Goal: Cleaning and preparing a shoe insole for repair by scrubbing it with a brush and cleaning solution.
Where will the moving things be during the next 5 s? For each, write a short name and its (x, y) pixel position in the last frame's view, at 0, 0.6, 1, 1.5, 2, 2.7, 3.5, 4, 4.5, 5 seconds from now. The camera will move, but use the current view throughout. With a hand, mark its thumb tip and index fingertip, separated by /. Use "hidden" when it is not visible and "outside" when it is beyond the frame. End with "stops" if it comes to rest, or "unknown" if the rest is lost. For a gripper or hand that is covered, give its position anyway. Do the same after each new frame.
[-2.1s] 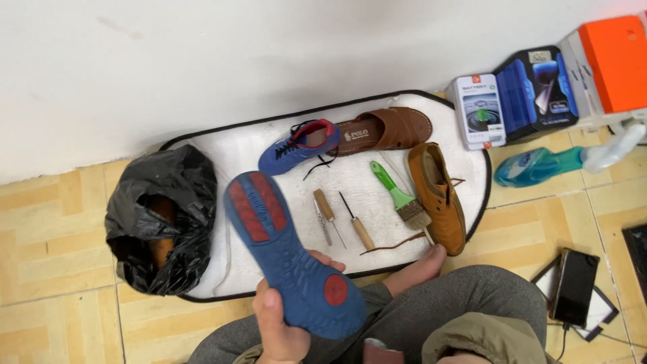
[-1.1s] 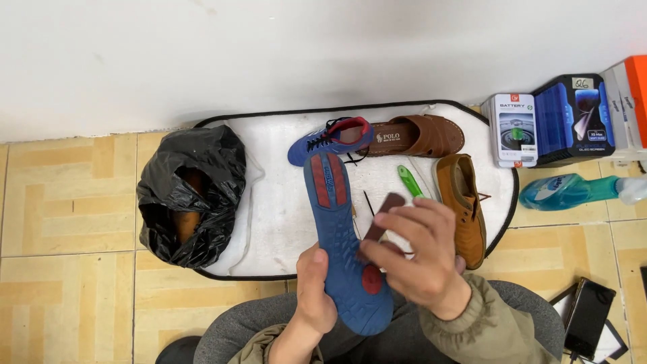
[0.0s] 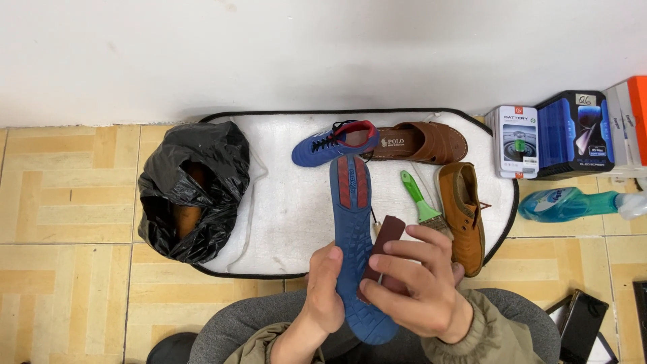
blue and red shoe sole: (356, 250) (354, 234) (351, 238) (351, 243) (353, 239) (359, 238) (345, 237) (340, 250) (335, 247) (340, 232)
dark red-brown sandpaper piece: (382, 253) (383, 220) (384, 232) (389, 223) (387, 216) (417, 202) (400, 239) (374, 260) (388, 236) (398, 236)
left hand: (339, 254)/(361, 271) (327, 237)/(362, 219) (329, 241)/(372, 222) (327, 237)/(371, 215) (331, 237)/(370, 216) (340, 237)/(375, 208) (317, 239)/(365, 208) (316, 246)/(357, 212) (311, 252)/(352, 211) (349, 261)/(359, 242)
right hand: (366, 286)/(363, 286) (374, 248)/(366, 245) (365, 263)/(359, 260) (376, 241)/(374, 243) (370, 236)/(372, 233) (414, 215)/(405, 210) (398, 242)/(396, 231) (373, 267)/(368, 262) (384, 251)/(373, 244) (388, 252)/(379, 249)

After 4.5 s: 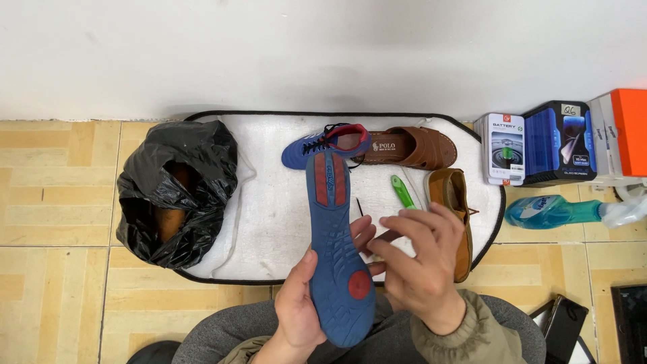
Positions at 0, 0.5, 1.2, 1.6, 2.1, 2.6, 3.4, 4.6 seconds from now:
blue and red shoe sole: (335, 249) (338, 233) (339, 232) (341, 228) (340, 229) (338, 231) stops
dark red-brown sandpaper piece: (386, 238) (397, 237) (397, 238) (409, 223) (383, 238) (412, 228) (384, 238) (404, 229)
left hand: (311, 253)/(351, 213) (346, 262)/(357, 243) (346, 261)/(352, 233) (347, 256)/(353, 212) (319, 245)/(349, 218) (316, 247)/(354, 215) (318, 249)/(359, 220) (315, 249)/(349, 216)
right hand: (382, 252)/(371, 246) (387, 254)/(378, 250) (375, 251)/(373, 254) (412, 236)/(396, 232) (363, 256)/(359, 254) (403, 248)/(394, 242) (366, 258)/(361, 254) (401, 247)/(387, 243)

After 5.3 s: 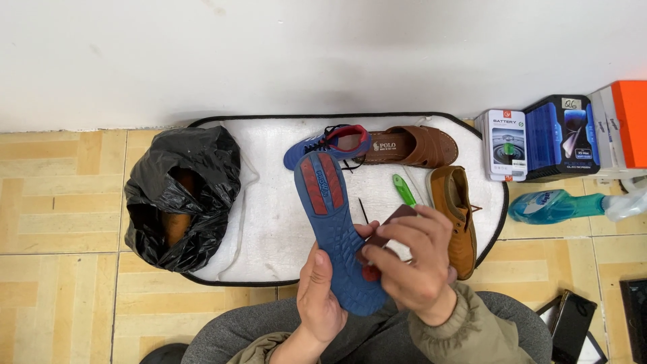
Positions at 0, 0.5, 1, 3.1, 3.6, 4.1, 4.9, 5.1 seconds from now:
blue and red shoe sole: (337, 235) (330, 231) (342, 236) hidden hidden (381, 208) (492, 270) (492, 249)
dark red-brown sandpaper piece: (385, 233) (395, 230) (394, 227) hidden hidden hidden (544, 259) (521, 257)
right hand: (371, 250)/(365, 250) (378, 246)/(372, 248) (383, 240)/(377, 241) unknown

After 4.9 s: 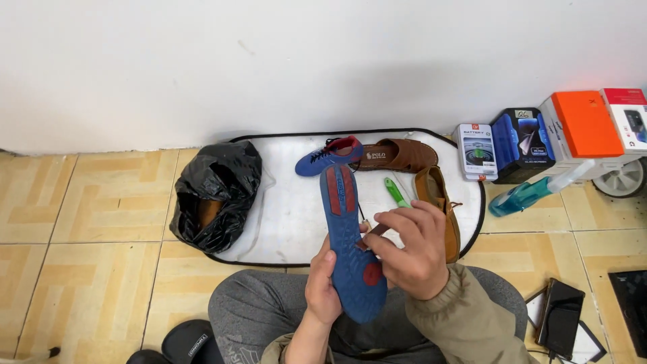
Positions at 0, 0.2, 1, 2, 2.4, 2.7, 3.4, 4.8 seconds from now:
blue and red shoe sole: (348, 245) (347, 229) (346, 272) (303, 336) (318, 270) (337, 228) (350, 217) (361, 252)
dark red-brown sandpaper piece: (376, 233) (362, 233) (390, 246) (409, 248) (413, 248) (372, 245) (376, 232) (380, 229)
left hand: (329, 254)/(357, 222) (331, 241)/(354, 207) (326, 285)/(358, 255) (282, 356)/(313, 308) (299, 283)/(333, 253) (319, 239)/(348, 216) (335, 223)/(356, 201) (347, 243)/(369, 228)
right hand: (371, 238)/(367, 236) (359, 237)/(355, 232) (398, 248)/(387, 245) (367, 300)/(372, 296) (413, 257)/(416, 249) (360, 263)/(358, 259) (360, 251)/(359, 250) (369, 246)/(363, 243)

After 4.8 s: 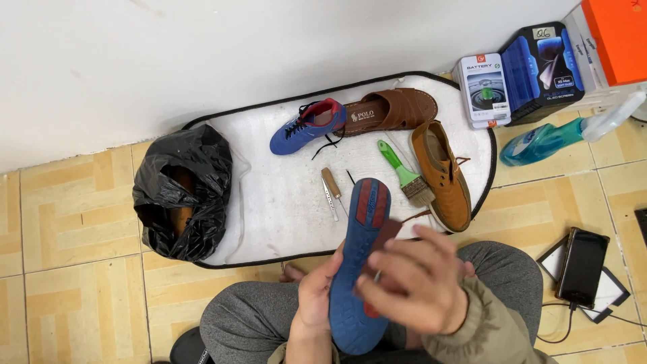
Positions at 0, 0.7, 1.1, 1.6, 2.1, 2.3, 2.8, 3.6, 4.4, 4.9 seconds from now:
blue and red shoe sole: (357, 266) (361, 274) (361, 275) (360, 273) (364, 276) (363, 273) (367, 269) (354, 260) (359, 279) (354, 303)
dark red-brown sandpaper piece: (380, 251) (369, 262) (393, 224) (386, 238) (398, 225) (377, 258) (408, 212) (387, 251) (398, 231) (426, 204)
left hand: (338, 259)/(364, 231) (323, 244)/(375, 232) (323, 257)/(378, 224) (326, 251)/(375, 224) (328, 264)/(372, 230) (331, 264)/(376, 226) (342, 268)/(375, 238) (327, 274)/(358, 250) (326, 271)/(354, 258) (329, 274)/(367, 263)
right hand: (367, 272)/(359, 276) (355, 301)/(346, 303) (371, 266)/(371, 256) (366, 271)/(362, 271) (384, 229)/(382, 236) (358, 296)/(354, 296) (388, 227)/(388, 230) (363, 271)/(359, 269) (378, 255)/(372, 256) (409, 222)/(403, 229)

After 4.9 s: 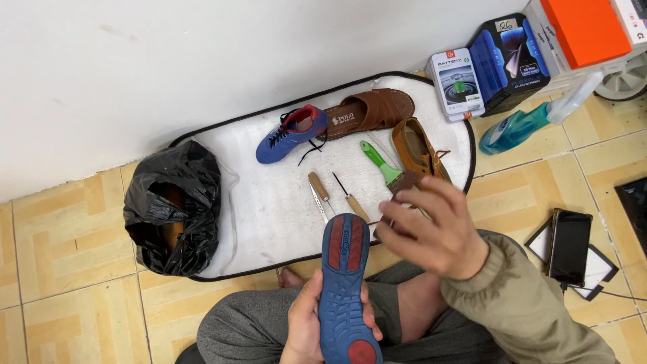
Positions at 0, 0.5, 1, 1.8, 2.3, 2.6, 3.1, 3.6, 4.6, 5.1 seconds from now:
blue and red shoe sole: (343, 300) (347, 305) (351, 307) (352, 305) (354, 310) (356, 312) (351, 301) (347, 288) (347, 286) (350, 276)
dark red-brown sandpaper piece: (399, 197) (384, 226) (393, 213) (384, 203) (364, 228) (352, 223) (385, 213) (378, 224) (378, 222) (394, 234)
left hand: (316, 274)/(353, 260) (324, 276)/(362, 273) (328, 280)/(369, 297) (329, 276)/(368, 294) (335, 282)/(371, 304) (336, 283)/(370, 305) (330, 280)/(365, 290) (315, 268)/(358, 267) (313, 250)/(358, 243) (320, 234)/(370, 249)
right hand: (385, 216)/(380, 223) (374, 264)/(368, 269) (374, 247)/(370, 252) (372, 224)/(369, 231) (350, 263)/(348, 269) (343, 261)/(342, 264) (392, 211)/(385, 212) (363, 248)/(357, 249) (361, 252)/(357, 253) (403, 229)/(395, 222)

